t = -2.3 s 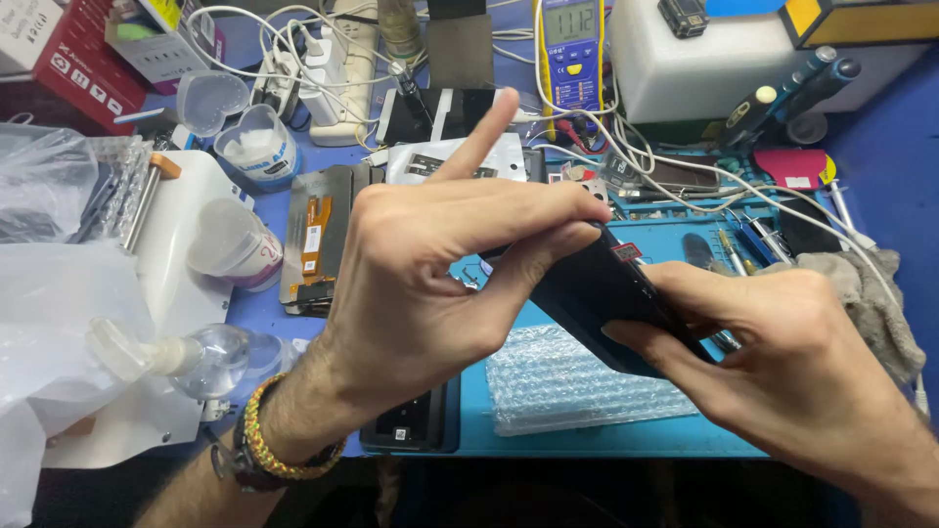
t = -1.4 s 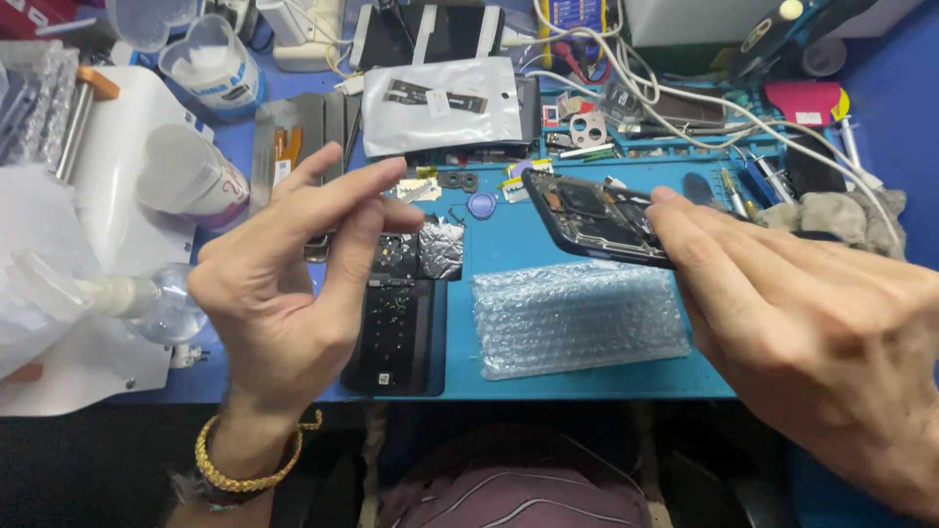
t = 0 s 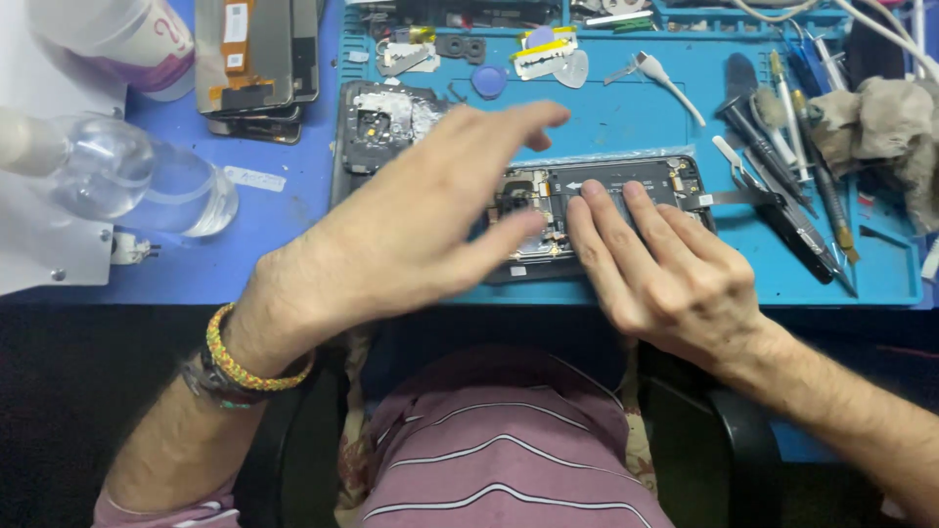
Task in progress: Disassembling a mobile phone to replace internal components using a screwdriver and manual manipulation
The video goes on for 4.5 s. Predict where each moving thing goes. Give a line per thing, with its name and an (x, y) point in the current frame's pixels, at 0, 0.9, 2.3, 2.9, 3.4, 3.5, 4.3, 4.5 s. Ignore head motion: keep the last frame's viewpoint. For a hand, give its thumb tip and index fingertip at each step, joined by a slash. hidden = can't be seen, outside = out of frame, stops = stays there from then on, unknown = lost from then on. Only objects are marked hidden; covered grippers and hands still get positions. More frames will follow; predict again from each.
black smartphone with back removed: (590, 217) (605, 207) (630, 204) (616, 212) (620, 210) (621, 210) (596, 210) (619, 209)
long flex ribbon cable: (741, 198) (741, 198) (741, 198) (742, 217) (766, 211) (767, 210) (797, 196) (761, 211)
left hand: (538, 220)/(563, 121) (555, 269)/(560, 199) (603, 275)/(627, 172) (610, 275)/(627, 157) (640, 275)/(643, 156) (644, 271)/(641, 155) (666, 288)/(672, 142) (646, 277)/(646, 149)
right hand: (588, 233)/(572, 204) (623, 267)/(582, 209) (627, 291)/(618, 230) (689, 221)/(722, 211) (699, 212)/(716, 221) (702, 212)/(719, 221) (701, 199)/(734, 208) (684, 221)/(726, 209)

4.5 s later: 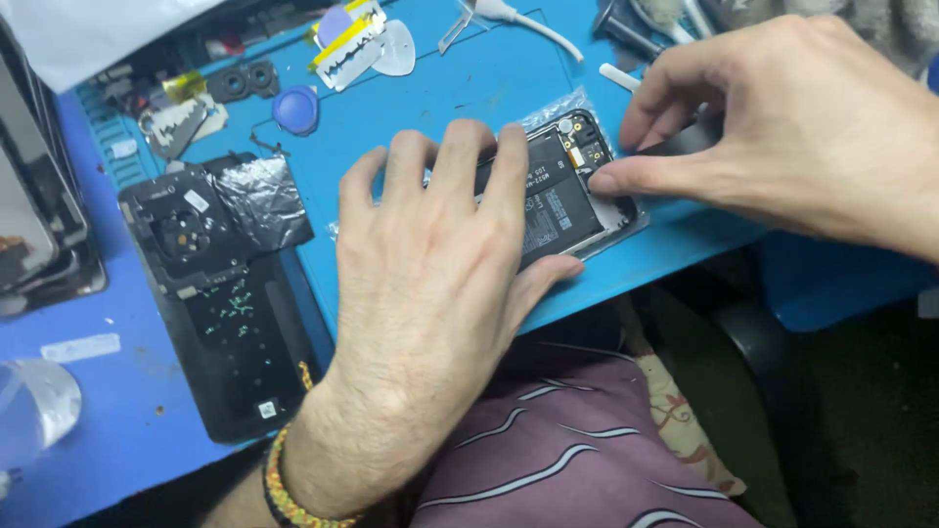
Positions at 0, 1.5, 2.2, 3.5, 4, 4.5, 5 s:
black smartphone with back removed: (506, 213) (525, 210) (527, 213) (538, 203) (526, 204) (501, 221) (521, 217)
long flex ribbon cable: (682, 142) (695, 169) (700, 165) (702, 137) (702, 137) (702, 137) (734, 212)
left hand: (573, 275)/(504, 132) (571, 292)/(498, 137) (574, 297)/(501, 140) (601, 269)/(514, 128) (591, 265)/(509, 120) (548, 280)/(481, 161) (556, 303)/(472, 160)
right hand: (596, 187)/(642, 148) (604, 175)/(647, 204) (613, 169)/(655, 207) (622, 262)/(583, 243) (619, 251)/(566, 236) (594, 265)/(589, 241) (622, 256)/(668, 274)

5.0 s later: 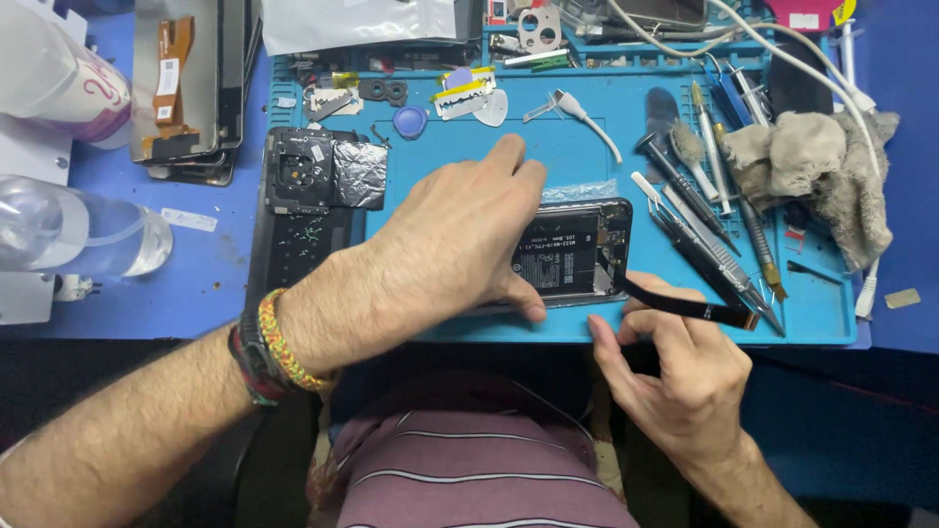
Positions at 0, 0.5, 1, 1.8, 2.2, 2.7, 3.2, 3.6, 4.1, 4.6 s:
black smartphone with back removed: (536, 257) (573, 279) (440, 108) outside outside outside outside outside outside (409, 19)
long flex ribbon cable: (687, 307) (689, 373) (542, 342) (459, 171) hidden hidden hidden hidden hidden hidden
left hand: (537, 333)/(516, 202) (539, 319)/(512, 250) (214, 45)/(285, 154) outside (397, 67)/(401, 115) (405, 42)/(446, 66) (530, 140)/(539, 167) (529, 200)/(536, 210) outside outside
right hand: (599, 313)/(627, 338) (625, 327)/(638, 356) (575, 270)/(561, 242) outside outside outside (545, 1)/outside (535, 40)/outside (473, 144)/(487, 84) (492, 150)/(510, 99)

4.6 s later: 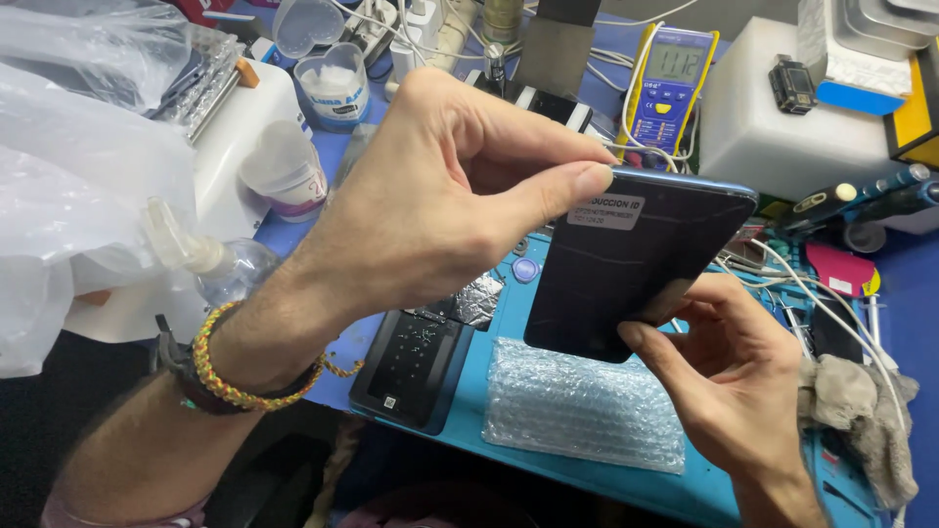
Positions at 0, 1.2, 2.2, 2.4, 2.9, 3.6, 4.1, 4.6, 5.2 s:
black smartphone with back removed: (631, 264) (702, 279) (722, 284) (715, 277) (673, 302) (683, 318) (686, 298) (676, 317) (675, 309)
left hand: (604, 179)/(619, 167) (637, 189)/(655, 174) (675, 207)/(686, 196) (680, 174)/(694, 169) (736, 200)/(750, 205) (761, 209)/(760, 203) (691, 216)/(745, 206) (725, 222)/(743, 212) (736, 230)/(752, 206)
right hand: (629, 334)/(654, 307) (723, 332)/(747, 322) (752, 335)/(767, 324) (742, 332)/(761, 323) (696, 329)/(711, 322) (726, 337)/(722, 317) (724, 330)/(740, 326) (717, 329)/(724, 316) (704, 329)/(724, 323)

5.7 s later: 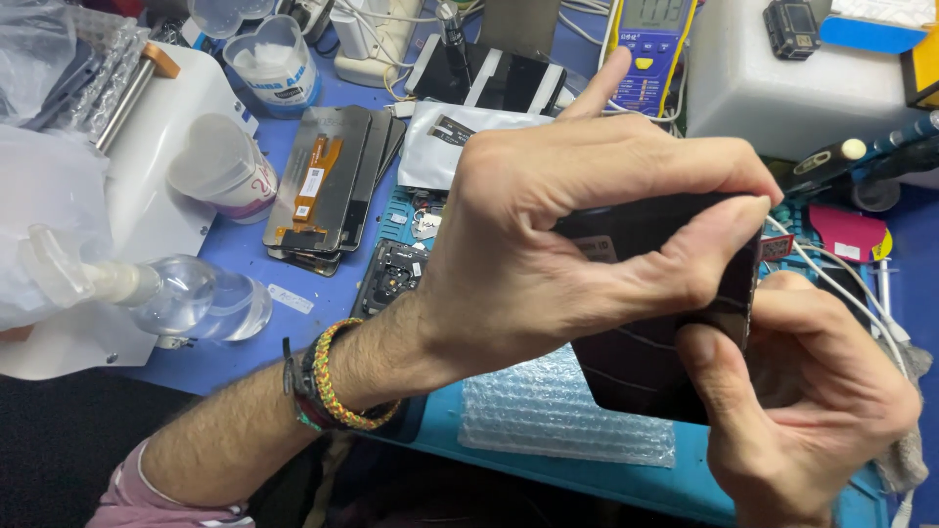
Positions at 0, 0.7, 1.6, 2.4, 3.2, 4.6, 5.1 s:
black smartphone with back removed: (660, 315) (667, 318) (713, 252) (572, 408) (572, 398) (579, 413) (578, 414)
long flex ribbon cable: hidden hidden hidden (757, 394) (719, 442) (596, 416) (613, 414)
left hand: (746, 206)/(757, 214) (741, 213)/(747, 200) (650, 300)/(609, 327) (452, 403)/(442, 327) (550, 457)/(581, 360) (542, 427)/(585, 372) (593, 432)/(648, 391)
right hand: (700, 324)/(718, 321) (701, 324)/(721, 309) (773, 261)/(771, 270) (585, 440)/(570, 429) (605, 523)/(620, 487) (612, 468)/(617, 441) (569, 492)/(582, 456)

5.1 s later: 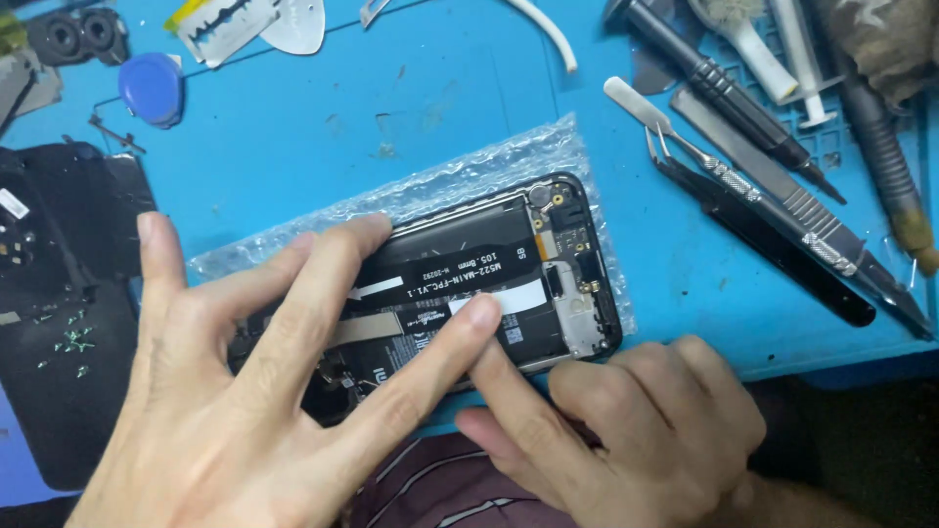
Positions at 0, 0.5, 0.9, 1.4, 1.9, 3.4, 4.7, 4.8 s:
black smartphone with back removed: (428, 301) (441, 306) (440, 300) (364, 313) (328, 321) (302, 304) stops
long flex ribbon cable: (425, 315) (449, 321) (417, 323) (234, 427) (333, 320) (126, 371) (135, 364) (134, 366)
left hand: (466, 319)/(525, 207) (491, 309)/(559, 212) (462, 316)/(524, 215) (459, 426)/(115, 180) (224, 393)/(86, 370) (78, 510)/(182, 353) (173, 439)/(206, 346) (174, 431)/(207, 341)
right hand: (458, 426)/(474, 352) (541, 397)/(570, 301) (569, 407)/(570, 319) (409, 337)/(382, 303) (474, 301)/(436, 237) (459, 308)/(395, 277) (438, 296)/(374, 271) (435, 297)/(371, 272)

